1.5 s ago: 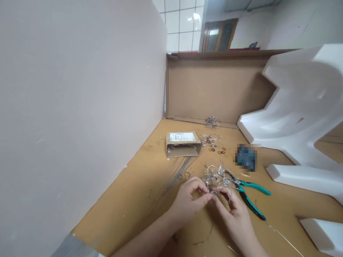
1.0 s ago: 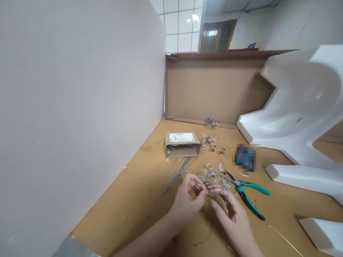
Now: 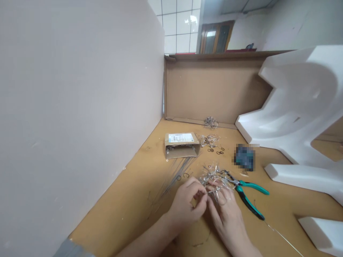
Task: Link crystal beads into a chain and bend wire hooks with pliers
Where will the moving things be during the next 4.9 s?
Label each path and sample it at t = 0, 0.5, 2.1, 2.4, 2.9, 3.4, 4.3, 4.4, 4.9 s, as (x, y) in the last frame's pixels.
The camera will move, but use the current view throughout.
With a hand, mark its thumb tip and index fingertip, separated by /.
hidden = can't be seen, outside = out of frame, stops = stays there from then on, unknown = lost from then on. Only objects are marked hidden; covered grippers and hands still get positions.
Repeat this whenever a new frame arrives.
bundle of crystal beads on wire hooks: (215, 182) (215, 182) (214, 232) (207, 210) (177, 161) (191, 184) (208, 186) (209, 185) (212, 185)
left hand: (204, 196)/(206, 200) (202, 188)/(205, 194) (207, 210)/(203, 208) (190, 184)/(188, 187) (171, 161)/(169, 163) (177, 165)/(178, 169) (204, 191)/(207, 195) (206, 193)/(208, 196) (207, 195)/(217, 195)
right hand: (209, 198)/(205, 188) (208, 199)/(206, 181) (228, 180)/(226, 184) (229, 171)/(227, 173) (193, 173)/(193, 170) unknown

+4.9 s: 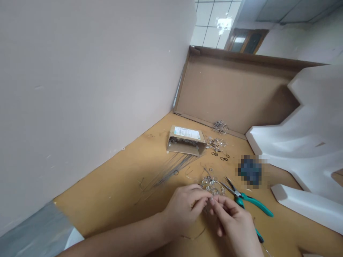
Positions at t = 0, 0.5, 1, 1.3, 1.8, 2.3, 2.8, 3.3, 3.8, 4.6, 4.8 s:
bundle of crystal beads on wire hooks: (212, 188) (211, 189) (210, 195) (210, 195) (209, 207) (209, 217) (209, 218) (211, 218) (212, 222) (208, 216) (206, 219)
small black rubber band: hidden (208, 200) (210, 199) (211, 199) (212, 201) (213, 204) (214, 206) (216, 206) (215, 207) (214, 210) (214, 211)
left hand: (205, 197)/(216, 200) (208, 199)/(213, 204) (207, 201)/(208, 206) (207, 200)/(207, 201) (207, 203)/(209, 209) (210, 205)/(216, 206) (211, 206)/(212, 206) (210, 207)/(212, 207) (210, 210)/(211, 212) (211, 219)/(219, 207) (213, 220)/(220, 204)
right hand: (210, 198)/(208, 203) (213, 200)/(211, 204) (219, 205)/(212, 202) (216, 204)/(213, 200) (213, 205)/(209, 199) (212, 207)/(208, 218) (216, 203)/(213, 222) (217, 203)/(213, 211) (217, 203)/(213, 205) (216, 213)/(219, 218) (219, 209)/(219, 214)

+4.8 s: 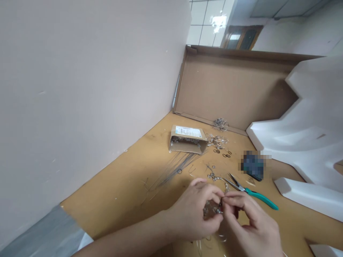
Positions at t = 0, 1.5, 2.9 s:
bundle of crystal beads on wire hooks: (212, 214) (203, 228) (209, 231)
left hand: (220, 215)/(226, 199) (218, 202)/(221, 210) (213, 202)/(222, 203)
right hand: (225, 203)/(225, 208) (227, 207)/(228, 210) (215, 206)/(214, 217)

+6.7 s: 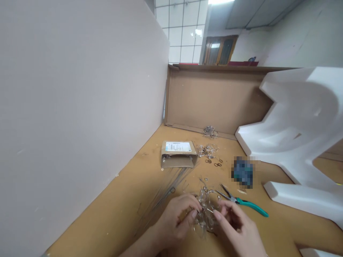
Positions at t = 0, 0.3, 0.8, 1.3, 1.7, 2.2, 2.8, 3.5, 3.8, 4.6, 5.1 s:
bundle of crystal beads on wire hooks: (204, 214) (204, 203) (207, 206) (206, 203) (207, 202) (208, 202) (204, 200) (208, 207) (205, 208) (170, 170) (155, 161)
left hand: (197, 214)/(204, 217) (204, 240)/(219, 243) (190, 202)/(193, 203) (196, 209)/(200, 205) (199, 217)/(200, 209) (196, 212)/(200, 211) (197, 214)/(199, 215) (196, 201)/(188, 207) (193, 198)/(191, 208) (157, 174)/(160, 180) (144, 171)/(147, 176)
right hand: (214, 212)/(216, 207) (211, 212)/(208, 206) (220, 205)/(218, 201) (217, 208)/(219, 206) (219, 210)/(221, 208) (217, 216)/(223, 208) (204, 222)/(207, 210) (212, 209)/(211, 203) (208, 208)/(207, 205) (223, 170)/(223, 171) (183, 186)/(181, 191)

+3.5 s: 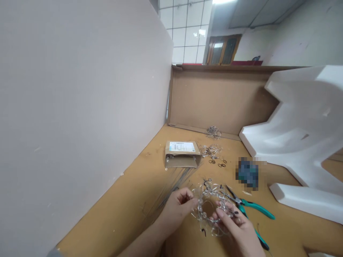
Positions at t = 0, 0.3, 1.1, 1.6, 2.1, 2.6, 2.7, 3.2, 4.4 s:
bundle of crystal beads on wire hooks: (213, 207) (209, 207) (175, 169) (160, 160) (168, 165) (172, 167) (173, 171) (178, 172) (188, 177)
small black rubber band: hidden hidden hidden hidden hidden (207, 206) (207, 206) (207, 207) (205, 216)
curved wire loop with beads: hidden hidden (218, 199) (216, 194) (213, 188) hidden hidden hidden hidden
left hand: (200, 201)/(192, 206) (197, 198)/(195, 208) (162, 173)/(165, 179) (149, 170)/(152, 175) (155, 171)/(158, 178) (161, 171)/(165, 176) (165, 171)/(170, 174) (172, 173)/(174, 174) (204, 210)/(195, 191)
right hand: (217, 209)/(216, 203) (212, 208)/(211, 205) (228, 171)/(227, 172) (187, 186)/(184, 190) (216, 187)/(214, 188) (217, 198)/(214, 200) (214, 199)/(211, 200) (214, 208)/(209, 210) (208, 216)/(210, 220)

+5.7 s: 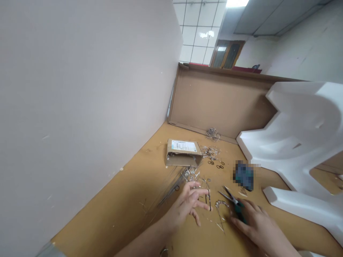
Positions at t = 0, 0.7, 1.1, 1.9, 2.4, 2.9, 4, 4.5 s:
bundle of crystal beads on wire hooks: (190, 177) (190, 177) (196, 179) (190, 175) (199, 182) (201, 183) (201, 184) (207, 189)
green-handled needle-nose pliers: (237, 207) (248, 209) (241, 226) (244, 228) (236, 229) hidden hidden (255, 228)
small black rubber band: (208, 201) (208, 199) (210, 202) (206, 196) (212, 211) (215, 213) (206, 208) hidden
left hand: (198, 192)/(200, 188) (196, 191)/(201, 187) (190, 184)/(203, 189) (188, 182)/(199, 185) (192, 187)/(206, 194) (195, 190)/(208, 197) (194, 185)/(200, 194) (190, 182)/(204, 199)
right hand: (234, 217)/(234, 204) (257, 224)/(245, 211) (259, 256)/(232, 233) (259, 255)/(234, 231) outside/(232, 243) unknown

